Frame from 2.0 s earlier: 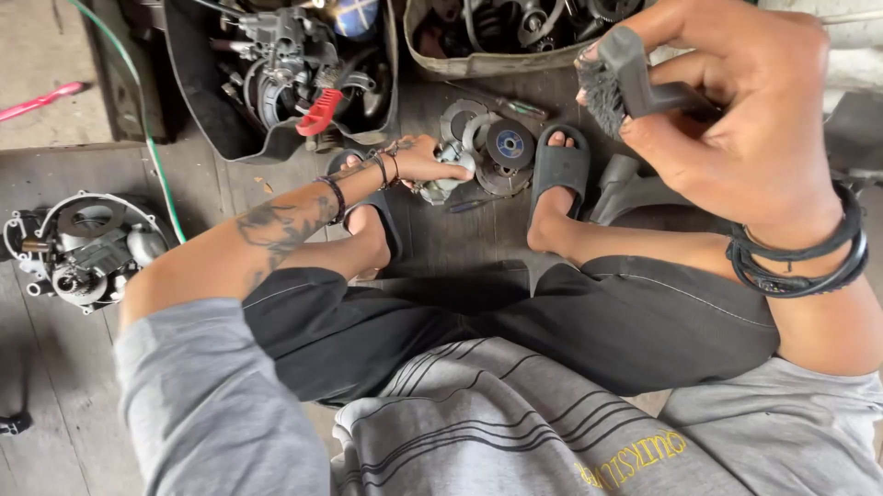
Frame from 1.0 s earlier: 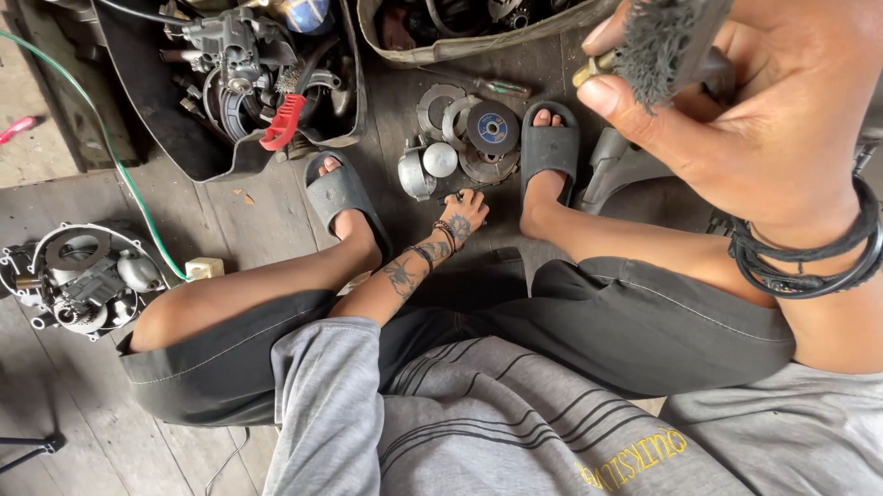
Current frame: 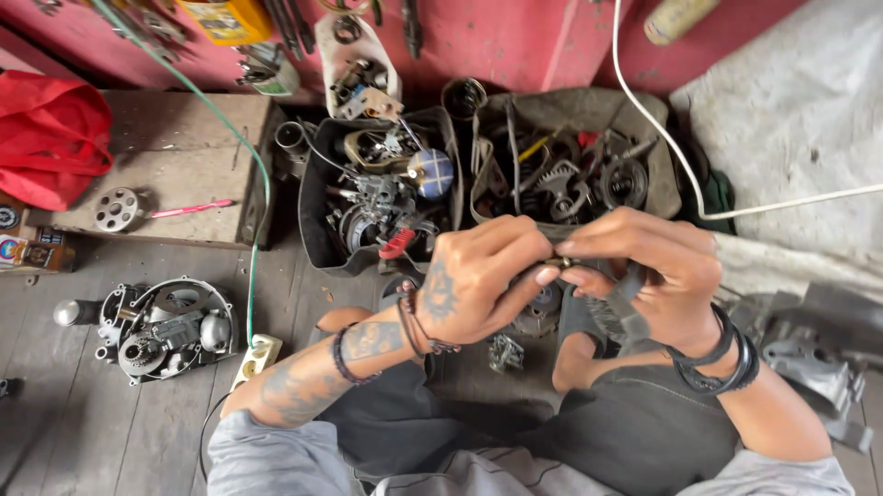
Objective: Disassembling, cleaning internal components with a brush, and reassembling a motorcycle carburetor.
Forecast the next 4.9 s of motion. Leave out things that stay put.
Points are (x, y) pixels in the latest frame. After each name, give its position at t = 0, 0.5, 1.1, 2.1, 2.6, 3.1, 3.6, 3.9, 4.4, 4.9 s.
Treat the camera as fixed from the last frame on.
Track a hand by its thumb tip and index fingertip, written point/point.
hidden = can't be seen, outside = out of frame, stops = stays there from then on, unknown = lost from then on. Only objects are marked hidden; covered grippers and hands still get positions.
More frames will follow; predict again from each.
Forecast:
grey cleaning brush: (628, 300) (567, 338) (573, 307) (549, 328) (668, 294) (691, 277) (696, 362) (635, 356) (621, 301) (617, 290)
small brass carburetor fitting: (561, 262) (547, 272) hidden hidden (564, 275) (575, 277) (576, 284) (569, 285) (542, 229) (568, 253)
left hand: (550, 267)/(547, 256) (535, 260)/(513, 299) (555, 258)/(531, 260) (558, 265)/(536, 276) (568, 279)/(558, 263) (567, 269)/(555, 266) (567, 268)/(552, 267) (562, 276)/(547, 281) (551, 233)/(551, 220) (563, 252)/(567, 242)
right hand: (560, 277)/(571, 252) (555, 273)/(552, 266) (559, 257)/(554, 249) (564, 272)/(565, 273) (575, 284)/(566, 275) (579, 281)/(575, 269) (578, 301)/(592, 281) (566, 288)/(568, 276) (568, 259)/(571, 252) (570, 255)/(581, 253)

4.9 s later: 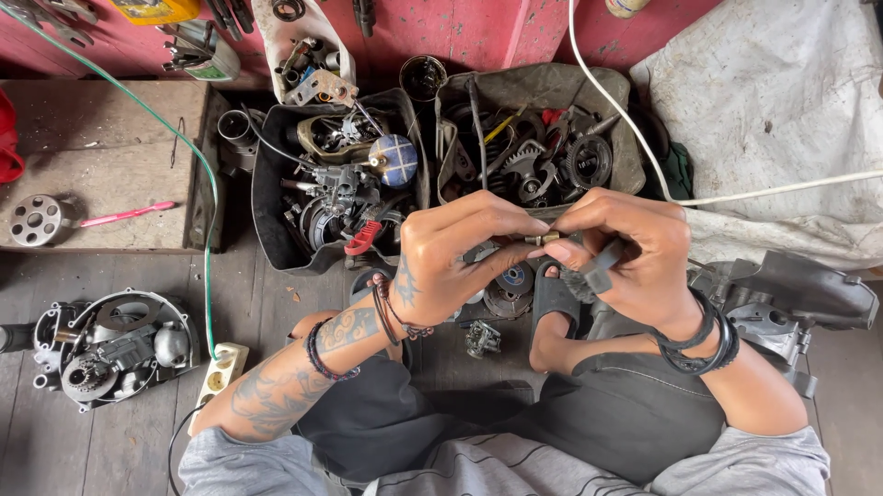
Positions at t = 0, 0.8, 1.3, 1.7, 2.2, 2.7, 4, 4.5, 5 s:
grey cleaning brush: (593, 273) (593, 274) (567, 311) (557, 317) (553, 304) (576, 313) (601, 296) stops
small brass carburetor fitting: (545, 238) (552, 248) (557, 254) (560, 257) (559, 249) (562, 251) (543, 219) (543, 226) (549, 241)
left hand: (541, 238)/(544, 227) (545, 253)/(528, 242) (542, 242)/(540, 273) (544, 232)/(535, 283) (549, 236)/(544, 239) (549, 249)/(555, 249) (536, 233)/(551, 200) (528, 225)/(559, 207) (534, 237)/(567, 228)
right hand: (546, 241)/(557, 238) (553, 236)/(551, 259) (544, 258)/(564, 254) (550, 255)/(576, 247) (551, 254)/(574, 239) (559, 253)/(562, 236) (574, 236)/(599, 193) (573, 231)/(587, 196) (572, 229)/(585, 194)

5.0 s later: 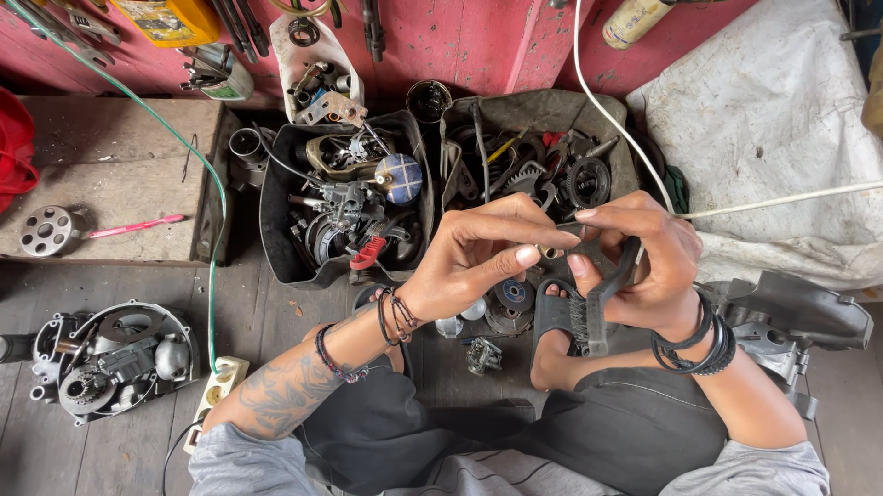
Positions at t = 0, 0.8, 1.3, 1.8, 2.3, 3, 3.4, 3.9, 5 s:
grey cleaning brush: (596, 303) (604, 293) (599, 327) (602, 328) (595, 326) (608, 312) (623, 298) (609, 316) (562, 319)
small brass carburetor fitting: (549, 251) (559, 260) (560, 267) (563, 266) (563, 262) (559, 254) (556, 253) hidden hidden
left hand: (535, 247)/(566, 238) (547, 277)/(549, 254) (551, 280)/(547, 267) (557, 283)/(550, 259) (557, 271)/(551, 258) (555, 262)/(549, 249) (555, 254)/(551, 242) (551, 257)/(548, 248) (543, 228)/(531, 273)
right hand: (571, 241)/(582, 209) (558, 266)/(598, 205) (554, 283)/(560, 245) (569, 258)/(564, 247) (562, 257)/(562, 249) (568, 242)/(561, 251) (572, 239)/(571, 274) (563, 248)/(562, 281) (548, 261)/(568, 264)

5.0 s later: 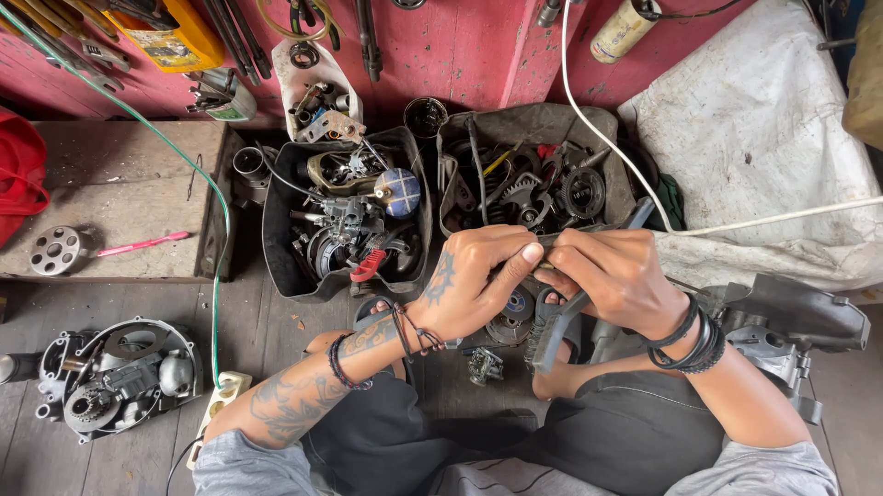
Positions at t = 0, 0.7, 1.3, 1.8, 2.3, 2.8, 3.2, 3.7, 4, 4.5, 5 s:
grey cleaning brush: (556, 324) (558, 305) (509, 280) (482, 334) (494, 325) (469, 330) (472, 329) (470, 331) (468, 334) (465, 332) (508, 300)
small brass carburetor fitting: hidden (543, 248) (504, 238) (491, 243) (499, 247) (518, 258) (514, 260) (519, 259) (521, 258) (520, 255) (518, 265)
metal carburetor body: (484, 365) (484, 365) (484, 365) (484, 365) (484, 365) (484, 365) (484, 365) (469, 362) (468, 361) (461, 366) (456, 371)
left hand: (534, 236)/(524, 279) (539, 248)/(534, 246) (499, 250)/(506, 225) (490, 246)/(502, 229) (495, 254)/(508, 237) (520, 268)/(528, 250) (521, 270)/(524, 250) (526, 267)/(531, 249) (526, 265)/(531, 250) (523, 262)/(530, 247) (528, 271)/(522, 260)
right hand: (541, 267)/(560, 271) (537, 250)/(548, 249) (522, 317)/(515, 307) (496, 331)/(494, 322) (497, 315)/(493, 303) (469, 329)/(479, 305) (476, 330)/(482, 301) (465, 340)/(482, 337) (466, 357)/(481, 336) (470, 345)/(482, 332) (511, 309)/(516, 302)

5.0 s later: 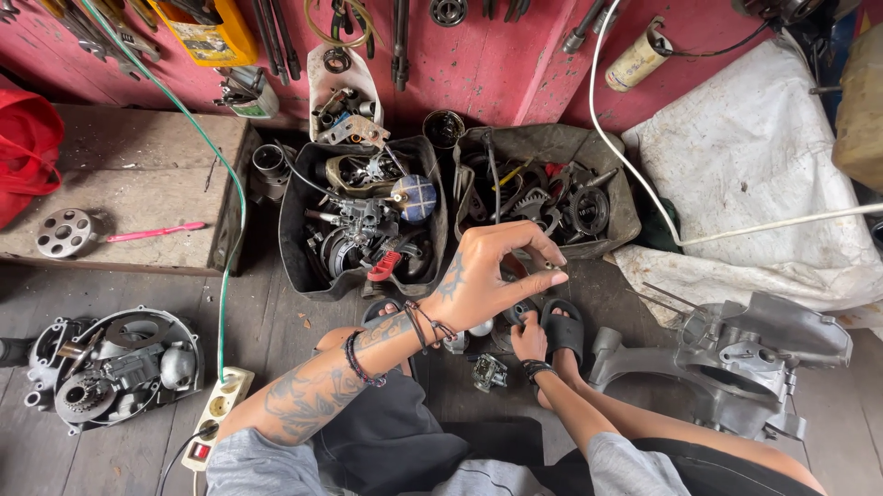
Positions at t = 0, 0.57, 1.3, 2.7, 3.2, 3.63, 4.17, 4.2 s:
grey cleaning brush: (515, 317) hidden hidden hidden (613, 313) (597, 233) (591, 282) (591, 282)
metal carburetor body: (488, 371) (485, 374) (478, 373) (539, 343) (597, 226) (552, 273) (542, 244) (539, 243)
left hand: (562, 273)/(556, 263) (546, 249)/(561, 251) (547, 253)/(561, 242) (521, 241)/(544, 254) (588, 297)/(580, 168) (561, 318)/(550, 209) (558, 271)/(531, 187) (555, 266)/(530, 185)
right hand: (518, 326)/(523, 318) (478, 394)/(488, 352) (476, 373)/(482, 345) (523, 323)/(531, 304) (618, 217)/(592, 239) (622, 270)/(566, 229) (592, 288)/(609, 268) (595, 283)/(617, 266)

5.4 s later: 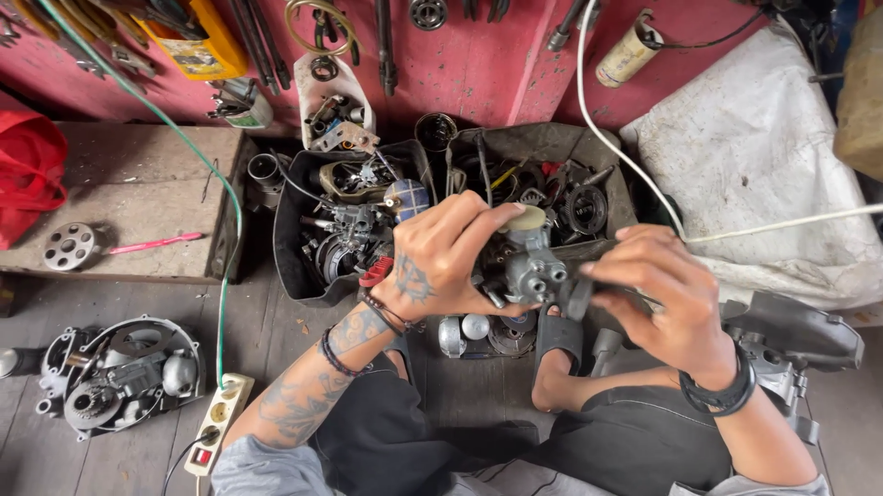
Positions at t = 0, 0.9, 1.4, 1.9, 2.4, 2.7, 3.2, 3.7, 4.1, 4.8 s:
grey cleaning brush: (582, 295) (592, 283) (586, 286) (605, 272) (583, 279) (590, 273) (574, 282) (580, 286) (591, 347) (605, 343)
metal carburetor body: (527, 262) (539, 286) (536, 285) (530, 280) (528, 279) (534, 293) (525, 276) (536, 282) stops
left hand: (542, 298)/(517, 204) (553, 314)/(537, 228) (551, 318)/(534, 229) (549, 323)/(524, 222) (548, 320)/(522, 218) (549, 322)/(531, 232) (540, 306)/(516, 217) (544, 331)/(529, 237) stops
right hand: (584, 293)/(584, 269) (599, 280)/(598, 262) (590, 287)/(590, 269) (605, 284)/(610, 266) (587, 288)/(590, 272) (594, 277)/(594, 259) (578, 311)/(589, 306) (580, 301)/(583, 308) (573, 305)/(577, 314) (573, 314)/(582, 323)

